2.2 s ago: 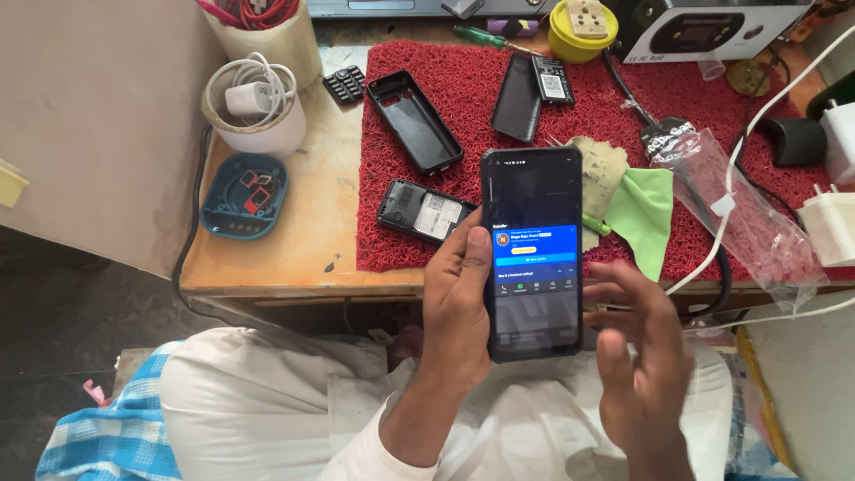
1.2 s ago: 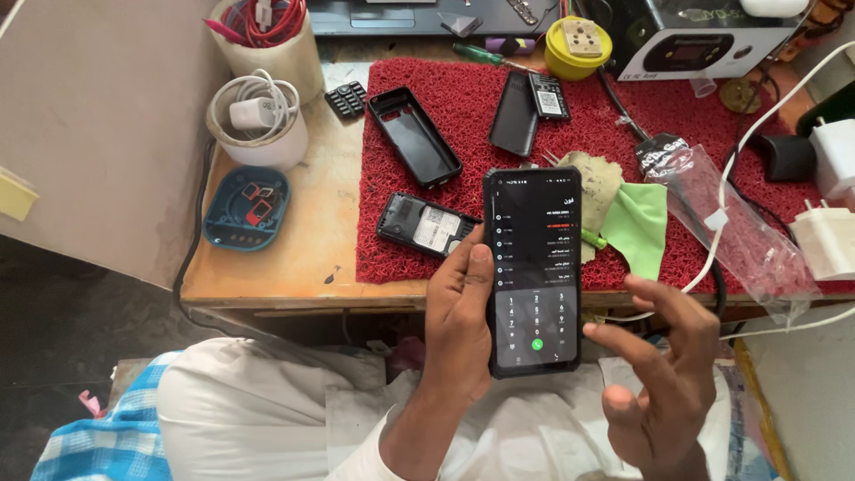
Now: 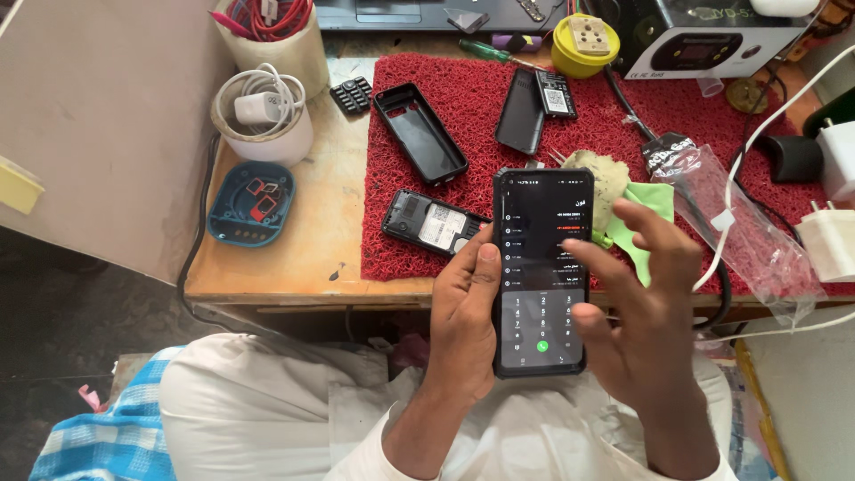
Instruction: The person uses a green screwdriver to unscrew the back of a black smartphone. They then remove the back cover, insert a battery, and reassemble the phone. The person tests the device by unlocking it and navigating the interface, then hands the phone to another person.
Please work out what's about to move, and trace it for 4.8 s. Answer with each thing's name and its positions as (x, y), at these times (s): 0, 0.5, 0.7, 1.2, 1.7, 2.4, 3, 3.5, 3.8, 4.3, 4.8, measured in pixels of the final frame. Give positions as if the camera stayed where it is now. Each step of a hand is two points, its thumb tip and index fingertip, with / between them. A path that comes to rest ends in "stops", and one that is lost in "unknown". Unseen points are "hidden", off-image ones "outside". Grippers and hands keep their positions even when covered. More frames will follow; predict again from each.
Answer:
black smartphone: (542, 273) (537, 274) (536, 277) (531, 279) (521, 284) (510, 306) (377, 444) outside hidden hidden hidden
black keypad phone: (434, 223) (434, 223) (434, 223) (434, 223) (434, 223) (434, 223) (434, 223) (434, 223) (434, 223) (443, 247) (436, 248)
phone battery: (556, 94) (556, 94) (556, 94) (556, 94) (556, 94) (556, 94) (556, 94) (556, 94) (556, 94) (556, 94) (524, 142)
left hand: (488, 245)/(518, 222) (484, 247)/(513, 225) (483, 250)/(513, 226) (476, 253)/(504, 225) (465, 259)/(494, 231) (445, 286)/(470, 249) (345, 291)/(415, 292) (367, 229)/(407, 229) (385, 237)/(359, 205) (437, 262)/(386, 176) (422, 261)/(384, 180)
right hand: (577, 299)/(579, 238) (584, 323)/(593, 249) (549, 315)/(554, 250) (632, 295)/(632, 242) (579, 308)/(594, 249) (620, 318)/(529, 275) outside/(399, 391) outside outside (535, 79)/(559, 52) (580, 69)/(582, 51)

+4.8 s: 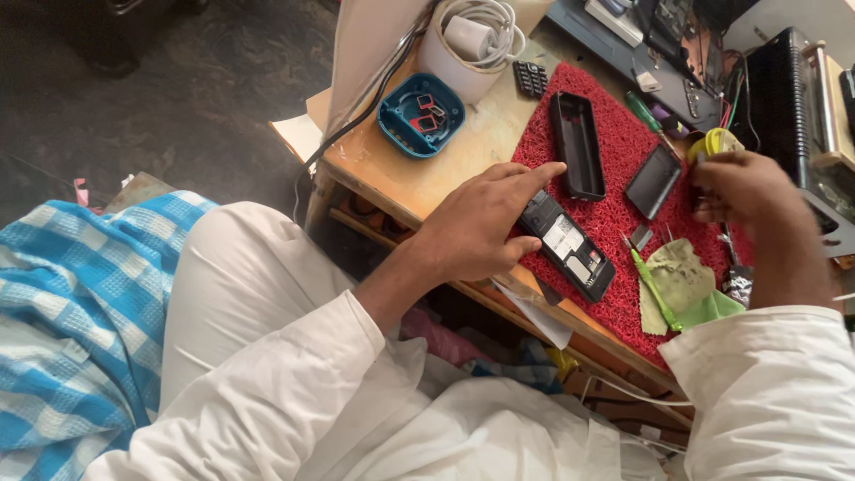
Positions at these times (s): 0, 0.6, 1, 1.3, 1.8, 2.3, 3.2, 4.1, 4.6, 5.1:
black keypad phone: (565, 244) (566, 238) (568, 239) (564, 239) (554, 224) (551, 221) (584, 206) (575, 197) (577, 197) (580, 189)
phone battery: (651, 207) (603, 237) (591, 251) (585, 246) (563, 241) (571, 236) (585, 224) (568, 216) (569, 214) (572, 201)
left hand: (535, 248)/(556, 160) (533, 241)/(560, 151) (536, 240)/(562, 151) (538, 240)/(560, 148) (539, 242)/(563, 152) (540, 243)/(565, 155) (588, 187)/(589, 170) (585, 172)/(596, 161) (564, 138)/(606, 121) (583, 146)/(619, 115)
right hand: (698, 177)/(702, 165) (618, 237)/(605, 214) (601, 241)/(579, 224) (581, 265)/(564, 215) (551, 275)/(568, 218) (556, 271)/(561, 225) (584, 249)/(658, 212) (580, 246)/(549, 232) (560, 255)/(552, 243) (597, 221)/(609, 178)

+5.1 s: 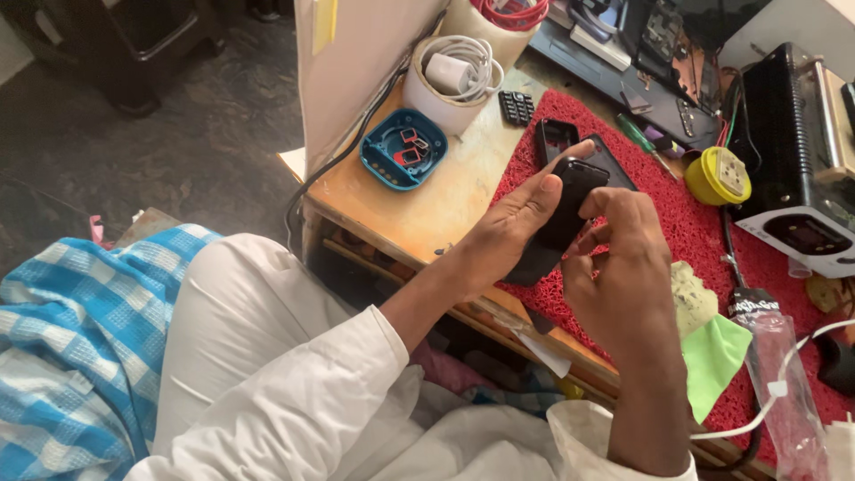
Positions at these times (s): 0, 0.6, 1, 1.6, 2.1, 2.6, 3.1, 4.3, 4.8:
black keypad phone: (556, 220) (546, 216) (552, 217) (555, 219) (556, 215) (550, 205) (518, 198) (511, 195) (527, 199)
phone battery: (553, 230) (550, 236) (552, 239) (553, 237) (553, 245) (541, 236) (522, 214) (516, 209) hidden
black phone back cover: (611, 163) (611, 163) (611, 163) (611, 163) (611, 163) (611, 163) (611, 163) (589, 195) (523, 180)
left hand: (553, 179)/(591, 145) (539, 168)/(574, 175) (565, 199)/(576, 178) (555, 197)/(572, 179) (554, 206)/(560, 181) (546, 190)/(548, 155) (523, 169)/(527, 150) (497, 154)/(520, 146) (546, 186)/(530, 144)
right hand: (579, 250)/(586, 208) (559, 260)/(575, 207) (554, 258)/(572, 204) (532, 269)/(569, 206) (536, 270)/(564, 214) (519, 274)/(553, 220) (566, 195)/(587, 158) (602, 238)/(596, 191) (535, 238)/(559, 188)

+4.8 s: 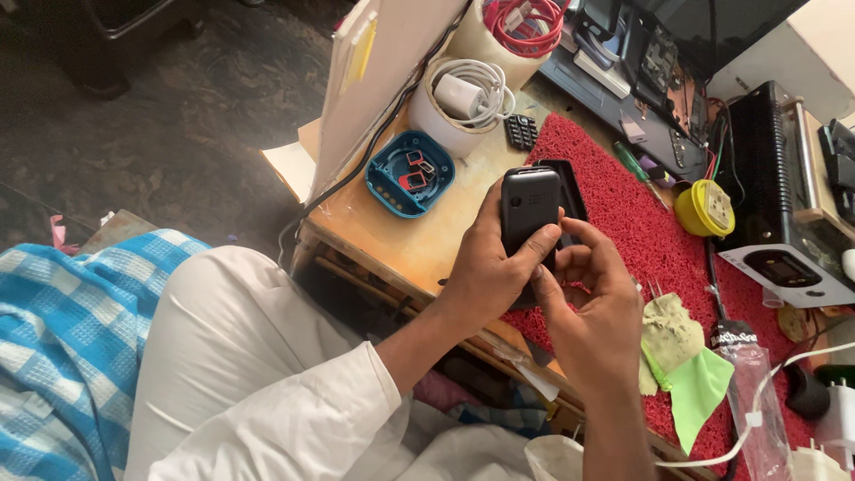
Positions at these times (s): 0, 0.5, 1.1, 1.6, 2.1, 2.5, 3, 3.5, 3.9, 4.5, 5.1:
black keypad phone: (530, 235) (517, 233) (522, 231) (504, 233) (522, 291) (544, 306) (569, 350) (564, 337) (570, 314) (558, 322) (556, 310)
black phone back cover: (532, 222) (516, 220) (521, 221) (504, 234) (534, 298) (558, 311) (567, 314) (574, 316) (580, 317) (566, 324) (570, 304)
left hand: (552, 227)/(537, 181) (534, 218)/(526, 189) (535, 219)/(534, 194) (511, 206)/(529, 197) (533, 156)/(511, 219) (565, 184)/(535, 237) (640, 297)/(570, 311) (631, 265)/(586, 295) (588, 346)/(603, 296) (558, 340)/(562, 312) (572, 330)/(573, 302)
right hand: (536, 275)/(563, 226) (505, 301)/(541, 232) (505, 287)/(545, 228) (523, 300)/(521, 282) (524, 341)/(541, 323) (538, 342)/(566, 330) (547, 344)/(571, 337) (559, 335)/(578, 327) (633, 334)/(607, 340) (583, 349)/(586, 321) (578, 332)/(588, 314)

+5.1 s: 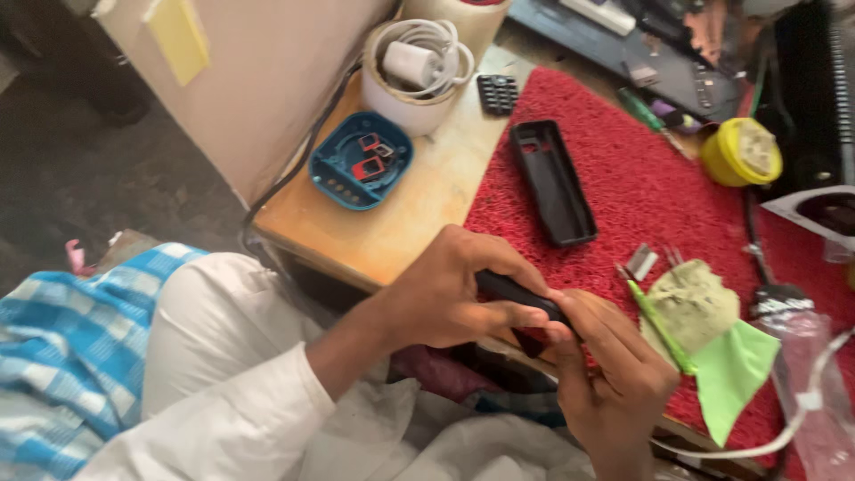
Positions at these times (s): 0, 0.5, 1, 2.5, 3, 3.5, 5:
black keypad phone: (526, 299) (528, 318) (525, 313) (507, 334) outside outside outside
black phone back cover: (528, 297) (529, 315) (527, 310) (511, 330) outside outside hidden
left hand: (538, 323)/(541, 290) (529, 344)/(542, 303) (531, 337)/(529, 298) (517, 347)/(493, 237) outside outside (563, 451)/outside
right hand: (557, 320)/(567, 299) (573, 357)/(581, 325) (568, 345)/(580, 316) (525, 360)/(545, 331) outside/(592, 478) outside outside/(449, 444)

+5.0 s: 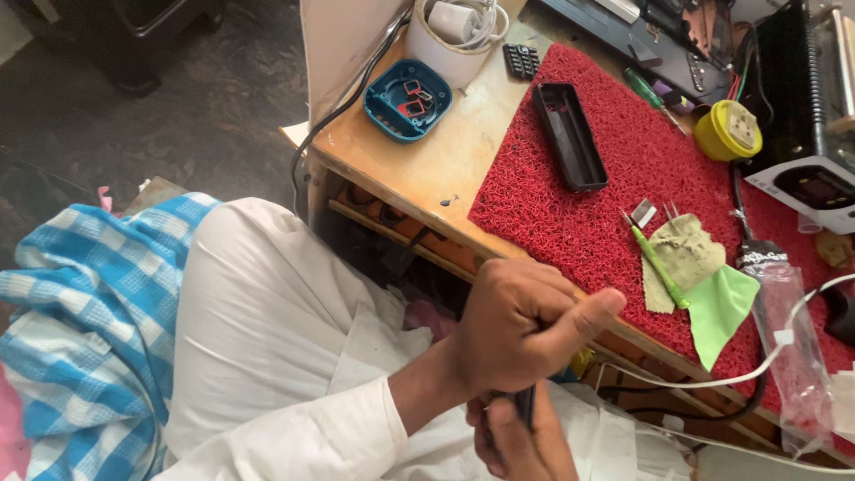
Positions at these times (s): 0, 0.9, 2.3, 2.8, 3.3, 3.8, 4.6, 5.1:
black smartphone: hidden hidden (671, 164) (636, 162) (700, 169) stops
black keypad phone: (524, 398) (485, 333) hidden (438, 405) (445, 369) (499, 407) (526, 467) (516, 430)
black phone back cover: hidden hidden hidden hidden (451, 372) (502, 403) (529, 462) (518, 423)
left hand: (613, 297)/(558, 344) (613, 431)/(539, 435) (467, 413)/(428, 416) (461, 320)/(443, 367) (444, 302)/(454, 340) (518, 435)/(517, 396) outside/(577, 468) (563, 433)/(558, 427)
right hand: (505, 399)/(483, 361) (515, 447)/(498, 403) (709, 169)/(698, 192) (608, 167)/(685, 125) (666, 213)/(705, 193) (493, 431)/(517, 401) outside (513, 459)/(530, 430)

